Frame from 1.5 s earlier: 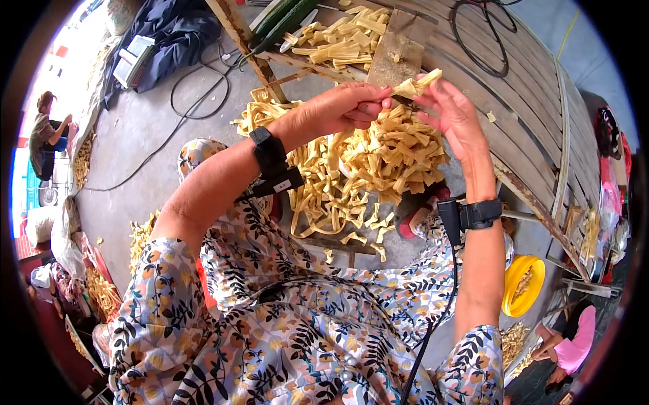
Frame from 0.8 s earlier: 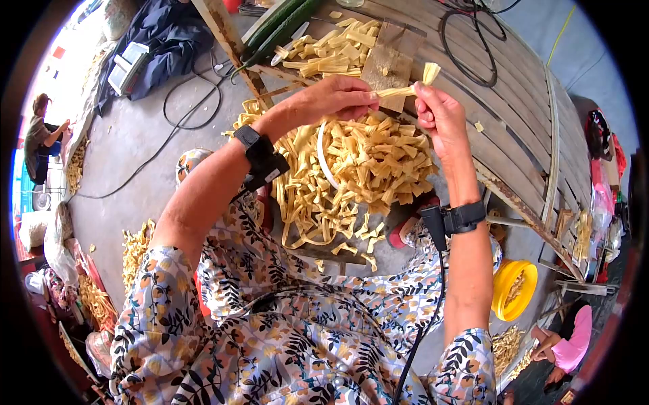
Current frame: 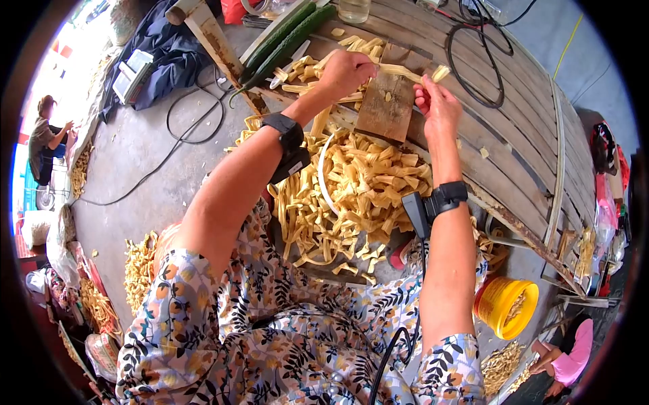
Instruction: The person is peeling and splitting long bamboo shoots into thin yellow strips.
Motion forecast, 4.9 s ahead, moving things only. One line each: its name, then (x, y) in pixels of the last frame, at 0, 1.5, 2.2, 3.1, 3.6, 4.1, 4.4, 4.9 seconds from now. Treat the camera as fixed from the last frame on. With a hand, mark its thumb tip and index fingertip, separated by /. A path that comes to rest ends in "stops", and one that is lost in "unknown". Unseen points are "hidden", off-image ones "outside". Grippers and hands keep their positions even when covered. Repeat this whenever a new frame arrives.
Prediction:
long pale yellow strip: (398, 71) (387, 154) (399, 126) (394, 133) (410, 131) (406, 129) (416, 131) (409, 127)
left hand: (375, 69)/(373, 74) (381, 152)/(388, 174) (389, 116)/(393, 127) (388, 122)/(384, 136) (395, 138)/(402, 139) (396, 136)/(401, 148) (395, 140)/(398, 157) (383, 137)/(385, 154)
right hand: (425, 76)/(422, 80) (380, 157)/(372, 155) (396, 133)/(399, 129) (403, 135)/(404, 128) (430, 121)/(429, 119) (421, 119)/(420, 120) (442, 117)/(441, 117) (399, 136)/(399, 126)

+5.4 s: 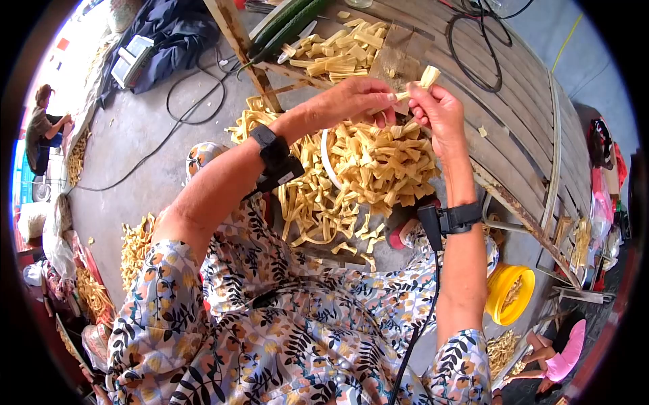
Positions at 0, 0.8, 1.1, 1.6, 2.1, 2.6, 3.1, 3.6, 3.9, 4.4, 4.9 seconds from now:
long pale yellow strip: (416, 88) (413, 49) (412, 48) (416, 105) hidden hidden hidden hidden hidden hidden hidden
long pale yellow strip: hidden hidden hidden hidden hidden hidden (322, 115) (280, 112) (276, 123) (267, 146) (346, 171)
left hand: (396, 96)/(397, 109) (386, 37)/(388, 38) (384, 38)/(385, 38) (352, 15)/(350, 18) (286, 163)/(287, 164) (282, 176)/(283, 176) (306, 87)/(317, 91) (170, 39)/(177, 38) (239, 79)/(273, 71) (203, 50)/(246, 29) (329, 182)/(336, 163)
right hand: (414, 88)/(411, 91) (435, 53)/(431, 56) (431, 52)/(427, 57) (426, 91)/(421, 106) (402, 123)/(399, 125) (397, 129)/(395, 132) (330, 151)/(331, 132) (316, 152)/(316, 134) (255, 184)/(258, 135) (260, 175)/(254, 168) (331, 179)/(328, 176)

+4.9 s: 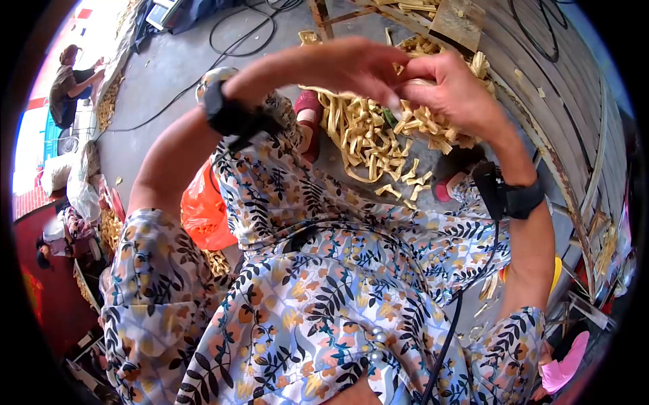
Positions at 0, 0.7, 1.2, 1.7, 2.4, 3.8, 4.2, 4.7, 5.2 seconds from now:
long pale yellow strip: (416, 83) (456, 58) (465, 47) (467, 43) (457, 42) (471, 36) (466, 27) outside outside
left hand: (397, 91)/(403, 76) (439, 51)/(432, 57) (451, 48)/(450, 75) (451, 31)/(458, 44) (452, 33)/(453, 39) (445, 30)/(447, 47) (448, 20)/(447, 35) outside outside
right hand: (400, 88)/(395, 87) (479, 56)/(478, 62) (457, 43)/(441, 40) (461, 44)/(467, 29) (467, 38)/(463, 33) (477, 39)/(472, 32) (476, 28)/(471, 22) (501, 4)/(497, 5) outside

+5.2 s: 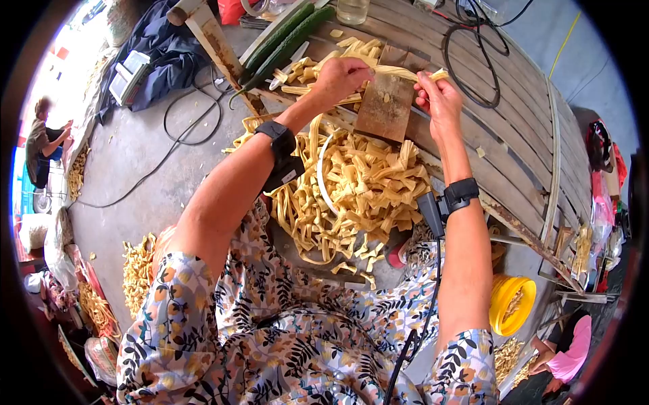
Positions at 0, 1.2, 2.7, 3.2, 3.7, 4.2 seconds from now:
long pale yellow strip: (393, 71) (384, 102) (388, 135) (386, 128) (395, 129) (387, 131)
left hand: (370, 75)/(371, 78) (371, 108)/(370, 110) (385, 141)/(391, 146) (387, 134)/(377, 135) (377, 130)/(385, 145) (373, 126)/(372, 148)
right hand: (421, 75)/(418, 76) (410, 140)/(413, 132) (380, 141)/(388, 120) (382, 136)/(381, 134) (421, 112)/(416, 112) (402, 126)/(397, 123)

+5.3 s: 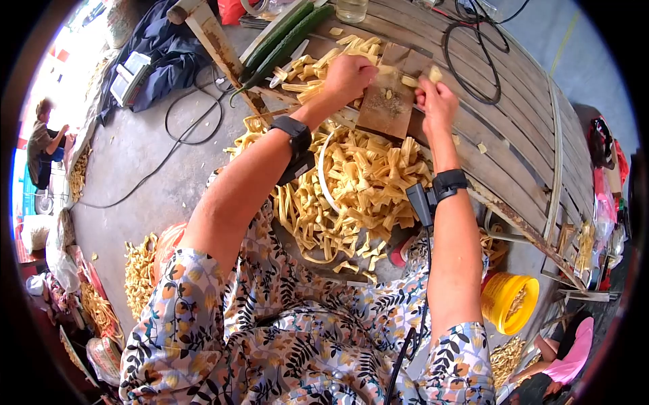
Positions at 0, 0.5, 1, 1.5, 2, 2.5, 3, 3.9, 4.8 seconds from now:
long pale yellow strip: (386, 70) (396, 108) (399, 152) (390, 130) (400, 125) (384, 131) (398, 128) (399, 68) (400, 154)
left hand: (376, 68)/(373, 73) (383, 110)/(382, 115) (381, 157)/(382, 151) (382, 124)/(389, 141) (386, 115)/(394, 120) (387, 127)/(381, 120) (379, 128)/(386, 141) (376, 64)/(372, 68) (394, 159)/(397, 149)
right hand: (424, 78)/(423, 84) (434, 125)/(439, 131) (416, 138)/(416, 144) (404, 145)/(382, 128) (397, 132)/(401, 119) (384, 136)/(385, 132) (426, 109)/(422, 112) (426, 70)/(425, 72) (397, 137)/(395, 146)

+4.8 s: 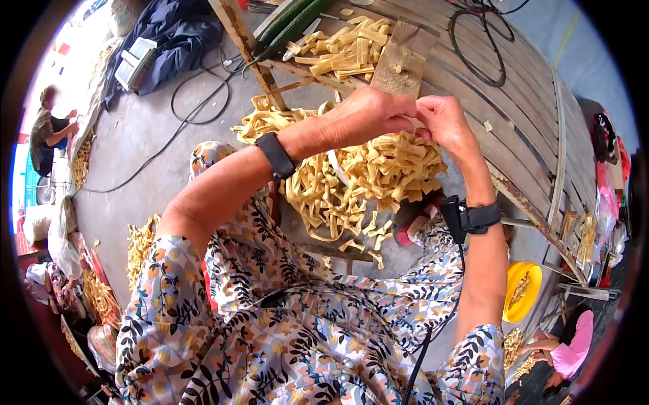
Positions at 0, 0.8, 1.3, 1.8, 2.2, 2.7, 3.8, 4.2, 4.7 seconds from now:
long pale yellow strip: (412, 122) (404, 104) (404, 93) (404, 88) (414, 93) (408, 97) (411, 45) (410, 44) (391, 47)
left hand: (407, 125)/(409, 116) (393, 96)/(391, 121) (392, 86)/(400, 96) (403, 92)/(390, 95) (399, 93)/(404, 106) (390, 96)/(391, 115) (391, 42)/(388, 45) (389, 40)/(388, 44) (380, 44)/(377, 47)
right hand: (408, 106)/(406, 115) (400, 100)/(385, 91) (404, 96)/(410, 87) (402, 98)/(404, 91) (439, 80)/(437, 77) (432, 86)/(427, 83) (434, 44)/(429, 54) (432, 43)/(428, 53) (431, 56)/(429, 67)

